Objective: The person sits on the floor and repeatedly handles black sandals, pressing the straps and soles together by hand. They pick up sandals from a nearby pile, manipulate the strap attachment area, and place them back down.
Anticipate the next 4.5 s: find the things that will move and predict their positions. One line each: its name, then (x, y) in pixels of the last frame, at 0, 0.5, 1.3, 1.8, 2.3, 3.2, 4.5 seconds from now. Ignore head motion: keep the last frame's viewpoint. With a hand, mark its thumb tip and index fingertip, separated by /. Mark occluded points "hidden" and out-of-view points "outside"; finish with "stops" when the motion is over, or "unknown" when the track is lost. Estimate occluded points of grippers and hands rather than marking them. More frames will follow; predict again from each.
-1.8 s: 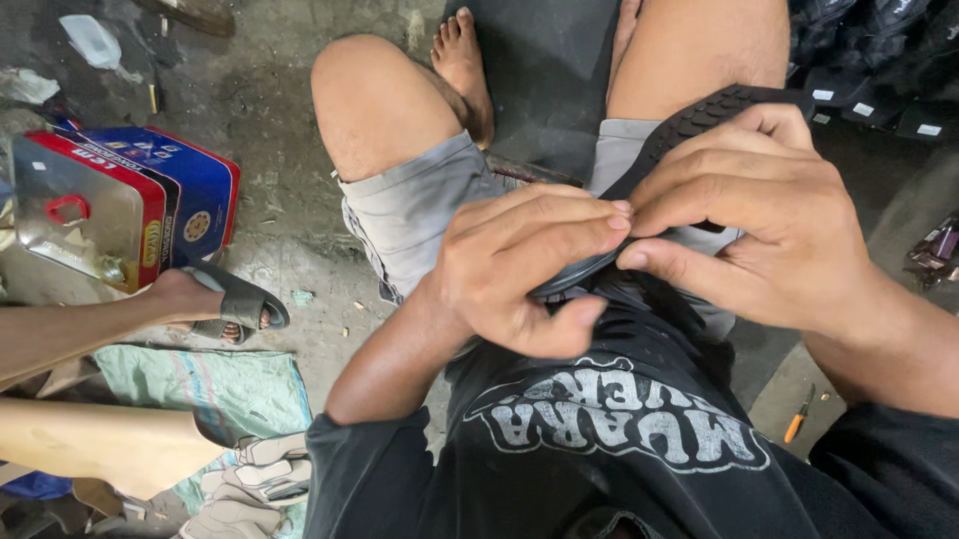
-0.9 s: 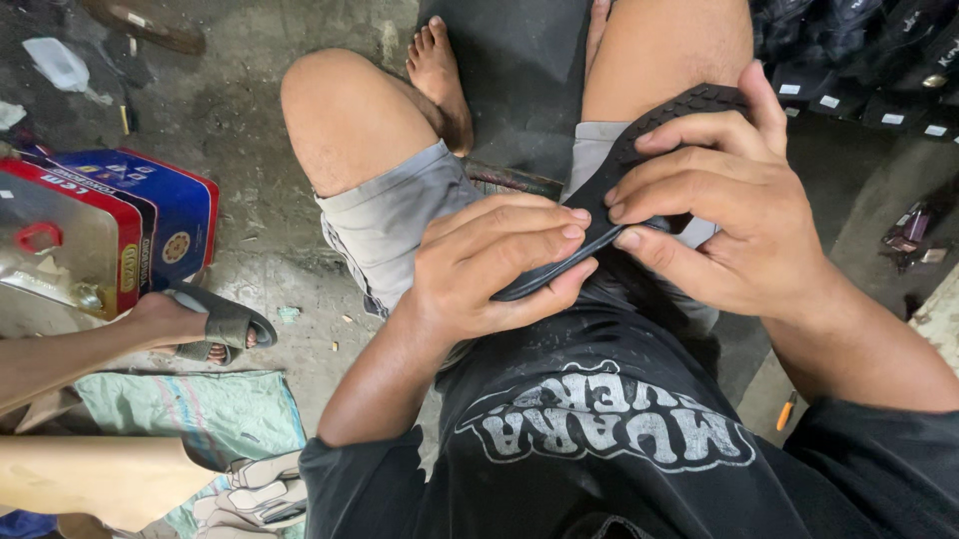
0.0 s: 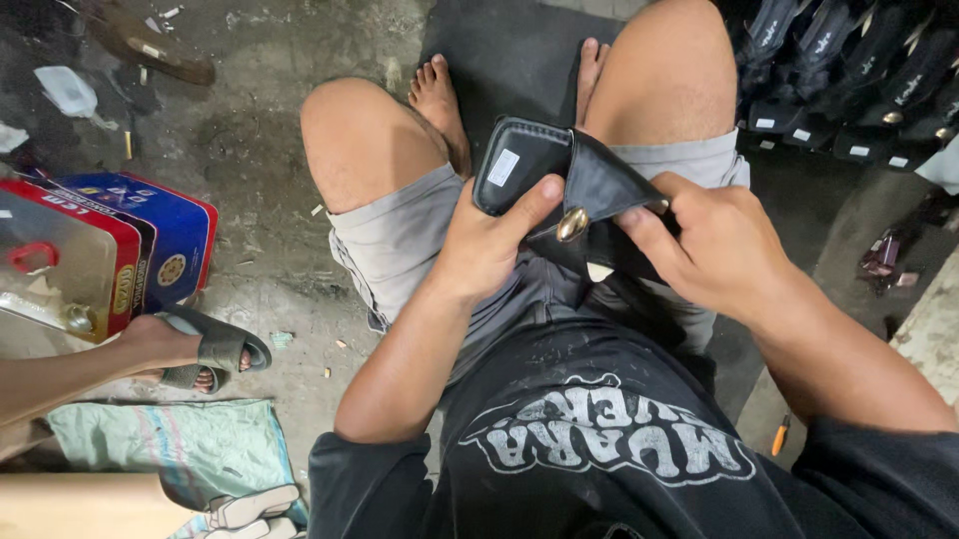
black sandal with gold buckle: (584, 192) (571, 184) (535, 261) (543, 255) (545, 270) (550, 238) (567, 269)
black-handled hammer: hidden hidden (728, 292) (664, 296) (656, 268) (694, 258) (703, 310)
left hand: (546, 190)/(554, 161) (544, 173)/(535, 133) (549, 332)/(517, 180) (566, 324)/(531, 175) (538, 260)/(547, 183) (571, 271)/(557, 189) (591, 327)/(597, 220)
right hand: (636, 214)/(654, 211) (619, 210)/(628, 203) (659, 297)/(657, 257) (606, 328)/(596, 310) (587, 270)/(586, 252) (623, 279)/(616, 256) (639, 329)/(632, 311)

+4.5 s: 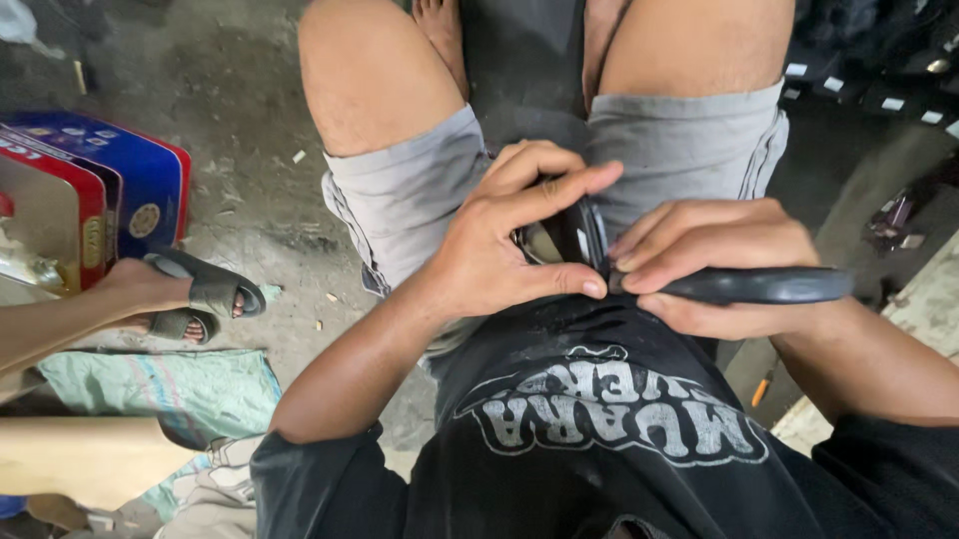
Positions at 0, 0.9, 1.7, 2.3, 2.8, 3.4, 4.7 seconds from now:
black sandal with gold buckle: (577, 237) (565, 249) (565, 188) (557, 215) (562, 222) (580, 227) (517, 168)
black-handled hammer: (727, 284) (695, 321) (683, 313) (692, 308) (696, 332) (686, 237) (641, 279)
left hand: (601, 301)/(614, 181) (585, 314)/(606, 264) (575, 244)/(487, 129) (583, 313)/(570, 178) (597, 331)/(569, 173) (601, 321)/(591, 191) (508, 172)/(502, 123)
right hand: (653, 304)/(648, 284) (630, 316)/(628, 306) (599, 282)/(624, 245) (625, 318)/(621, 299) (633, 339)/(630, 323) (619, 258)/(616, 235) (663, 280)/(638, 225)

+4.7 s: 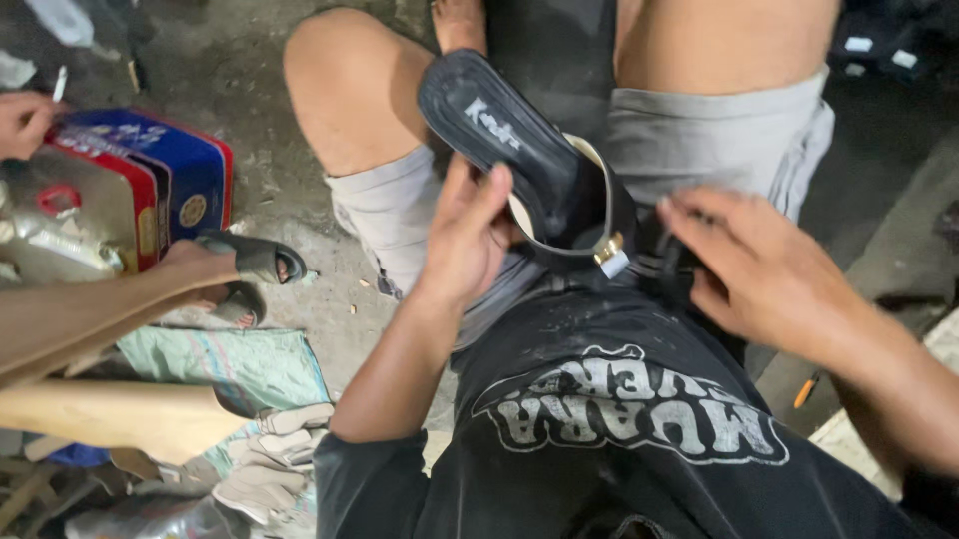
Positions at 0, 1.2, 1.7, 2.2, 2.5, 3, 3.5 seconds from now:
black sandal with gold buckle: (524, 162) outside hidden hidden hidden hidden hidden
black-handled hammer: (674, 262) (715, 217) stops
left hand: (512, 169)/(507, 113) (544, 91)/(528, 50) outside outside outside outside outside
right hand: (690, 269)/(657, 213) outside unknown

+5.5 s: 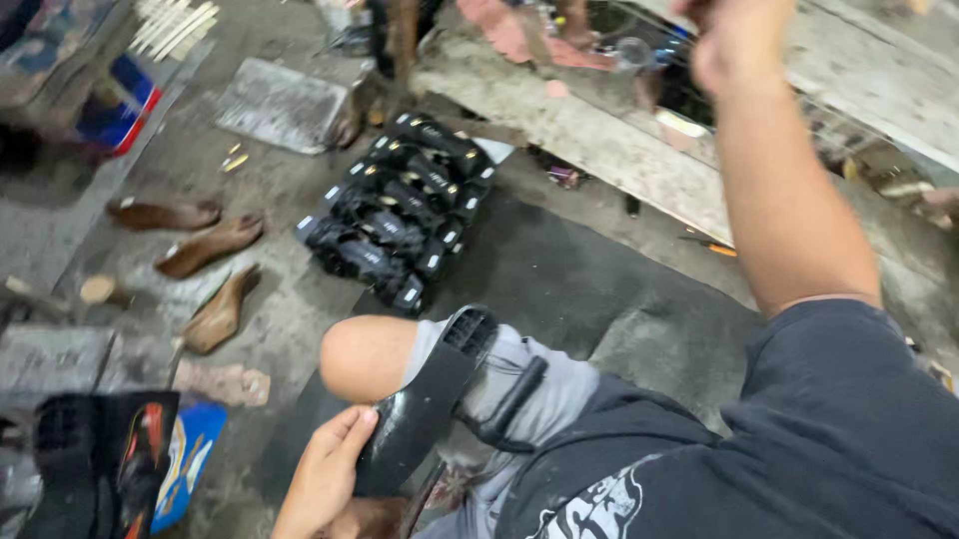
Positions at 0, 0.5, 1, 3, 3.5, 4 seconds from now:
black rubber sole: (424, 401) (388, 416) (388, 353) (388, 353) (411, 322) (465, 257)
black sandal upper with tan underside: hidden hidden hidden hidden (162, 471) (363, 535)
left hand: (371, 418)/(390, 429) (328, 426)/(337, 426) (328, 346)/(189, 311) (114, 428)/(48, 454) (86, 503)/(38, 472) outside/(278, 524)

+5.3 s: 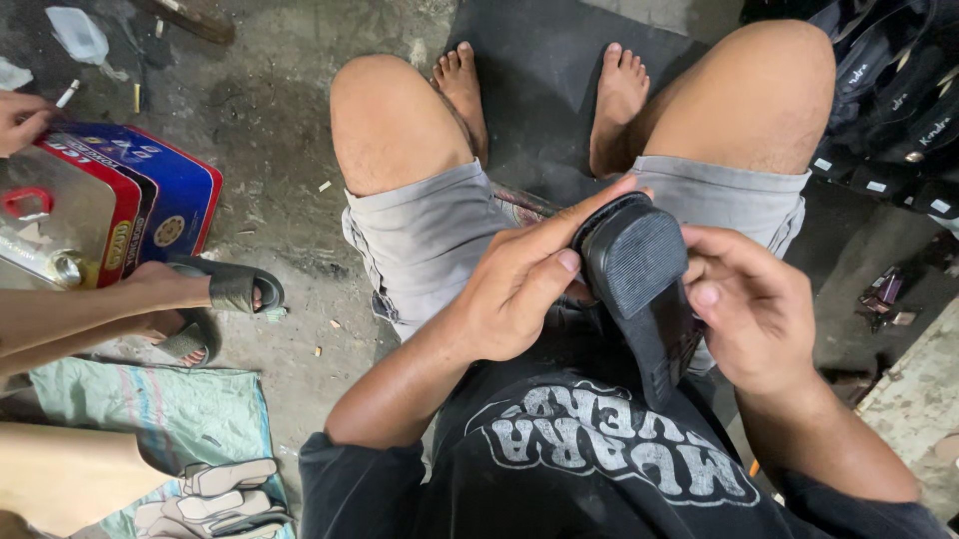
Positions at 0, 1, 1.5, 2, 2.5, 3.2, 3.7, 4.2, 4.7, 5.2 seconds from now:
black rubber sole: (641, 299) (637, 302) (631, 312) (656, 258) (677, 258) (691, 264) (660, 272) (662, 317) (643, 300) (637, 247)
black sandal upper with tan underside: (592, 255) (596, 257) (586, 271) (670, 205) (653, 217) (672, 208) (639, 240) (654, 277) (640, 261) (610, 245)
left hand: (573, 250)/(617, 182) (614, 301)/(624, 203) (626, 302)/(627, 224) (525, 229)/(513, 170) (621, 326)/(587, 307) (646, 272)/(637, 181) (624, 269)/(630, 217) (647, 329)/(658, 285) (600, 300)/(599, 266) (596, 219)/(576, 182)
right hand: (687, 286)/(683, 236) (669, 293)/(673, 250) (652, 309)/(656, 250) (727, 313)/(757, 263) (712, 248)/(742, 214) (710, 251)/(748, 217) (709, 245)/(709, 219) (694, 322)/(708, 298) (696, 279)/(714, 269) (737, 291)/(809, 209)

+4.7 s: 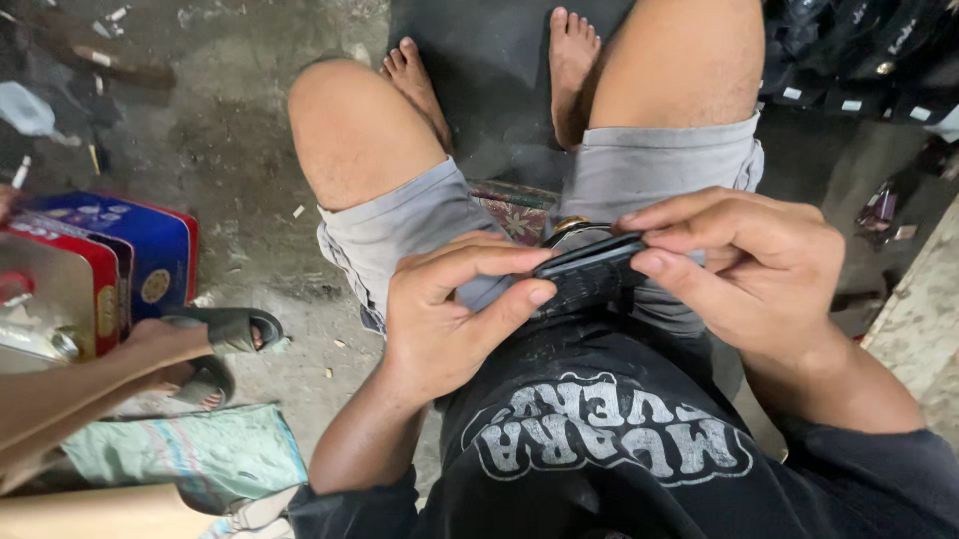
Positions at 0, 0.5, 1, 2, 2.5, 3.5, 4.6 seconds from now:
black rubber sole: (592, 284) (583, 230) (632, 155) (679, 152) (666, 145) (772, 209) (603, 197)
black sandal upper with tan underside: (581, 246) (544, 236) (609, 186) (676, 169) (664, 159) (732, 328) (571, 270)
left hand: (547, 292)/(539, 258) (525, 212)/(497, 177) (600, 226)/(560, 159) (657, 180)/(670, 156) (647, 167)/(642, 148) (702, 351)/(671, 271) (577, 273)/(557, 241)
right hand: (642, 255)/(659, 241) (678, 263)/(738, 166) (660, 189)/(690, 146) (698, 185)/(712, 141) (721, 178)/(717, 137) (728, 368)/(730, 277) (593, 259)/(597, 242)

